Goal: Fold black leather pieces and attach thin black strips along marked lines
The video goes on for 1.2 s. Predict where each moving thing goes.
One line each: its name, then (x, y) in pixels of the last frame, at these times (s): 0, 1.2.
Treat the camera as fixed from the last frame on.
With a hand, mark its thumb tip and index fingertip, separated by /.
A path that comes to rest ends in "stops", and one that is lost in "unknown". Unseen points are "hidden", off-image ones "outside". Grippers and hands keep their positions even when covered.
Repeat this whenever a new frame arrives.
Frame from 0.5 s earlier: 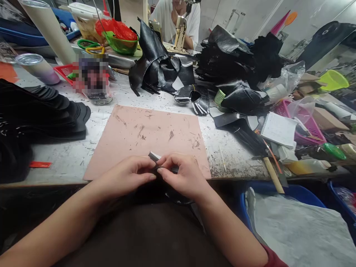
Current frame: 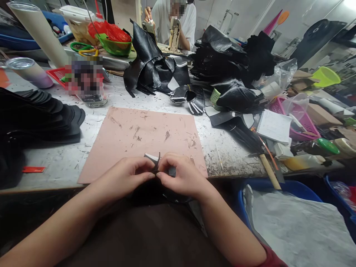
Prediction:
black leather shoe upper: (164, 182) (151, 176)
left hand: (154, 175)/(153, 179) (145, 161)/(157, 163)
right hand: (160, 175)/(162, 177) (164, 157)/(172, 142)

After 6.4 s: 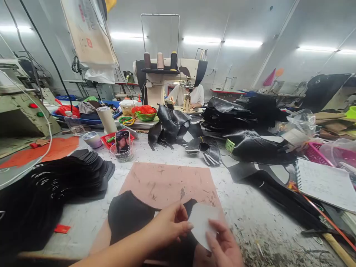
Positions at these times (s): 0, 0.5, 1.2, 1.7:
white reinforcement patch: (203, 222) (200, 216) (193, 227) (197, 214)
left hand: (190, 225)/(185, 222) (187, 216)/(185, 217) (180, 214)/(183, 212) (187, 203)/(183, 201)
right hand: (207, 230)/(205, 221) (210, 222)/(210, 213) (201, 225)/(202, 226) (209, 217)/(203, 214)

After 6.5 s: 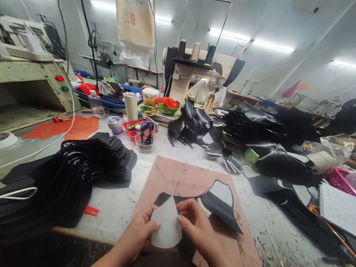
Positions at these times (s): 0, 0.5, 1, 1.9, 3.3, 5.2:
black leather shoe upper: (197, 209) (197, 209) (197, 209) (197, 209) (179, 167) hidden
white reinforcement patch: (166, 225) (166, 206) (169, 200) (167, 201) (165, 175) hidden
left hand: (162, 219)/(158, 216) (158, 201)/(153, 199) (159, 197)/(155, 199) (154, 204)/(160, 201) (145, 200)/(147, 197) unknown
right hand: (180, 216)/(182, 212) (176, 209)/(174, 209) (177, 204)/(173, 203) (171, 219)/(178, 197) (199, 165)/(198, 162) outside

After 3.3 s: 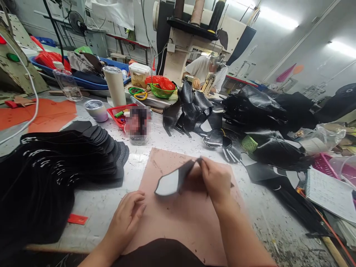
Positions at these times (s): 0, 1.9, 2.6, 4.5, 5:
black leather shoe upper: (186, 172) hidden hidden (177, 148) (177, 148)
white reinforcement patch: (168, 183) hidden hidden (157, 143) (157, 143)
right hand: (204, 161)/(201, 157) outside outside unknown

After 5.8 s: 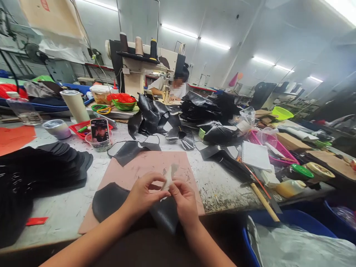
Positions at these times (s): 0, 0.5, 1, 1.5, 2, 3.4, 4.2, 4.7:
white reinforcement patch: hidden hidden hidden (183, 173) (186, 173) (189, 174) (168, 175) (169, 181)
bunch of white patches: (168, 180) (175, 181) (172, 183) (288, 227) hidden hidden hidden hidden
left hand: (169, 191)/(166, 183) (170, 189)/(169, 188) (166, 186)/(168, 192) (174, 158)/(170, 163) (178, 161)/(173, 164) unknown
right hand: (170, 184)/(167, 189) (171, 188)/(168, 193) (175, 188)/(173, 194) (319, 244)/(315, 243) (259, 229)/(257, 233) (201, 176)/(201, 179) (174, 182)/(173, 185) (172, 187)/(170, 192)

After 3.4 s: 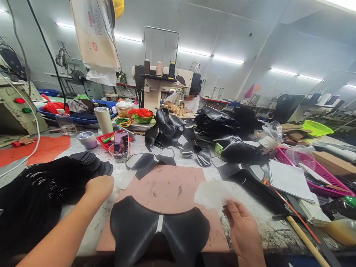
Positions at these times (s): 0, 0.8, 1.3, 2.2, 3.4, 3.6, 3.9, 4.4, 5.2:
white reinforcement patch: (212, 195) (190, 195) (191, 202) (226, 223) (198, 218) (196, 222) (200, 220) stops
white reinforcement patch: hidden hidden hidden (96, 211) (117, 199) stops
right hand: (228, 200)/(226, 203) (197, 204)/(195, 207) (195, 210)/(193, 215) (237, 222)/(235, 220) (209, 217)/(213, 230) (207, 223)/(211, 235) (211, 222)/(215, 231) (212, 221)/(217, 230) (211, 228)/(209, 218)

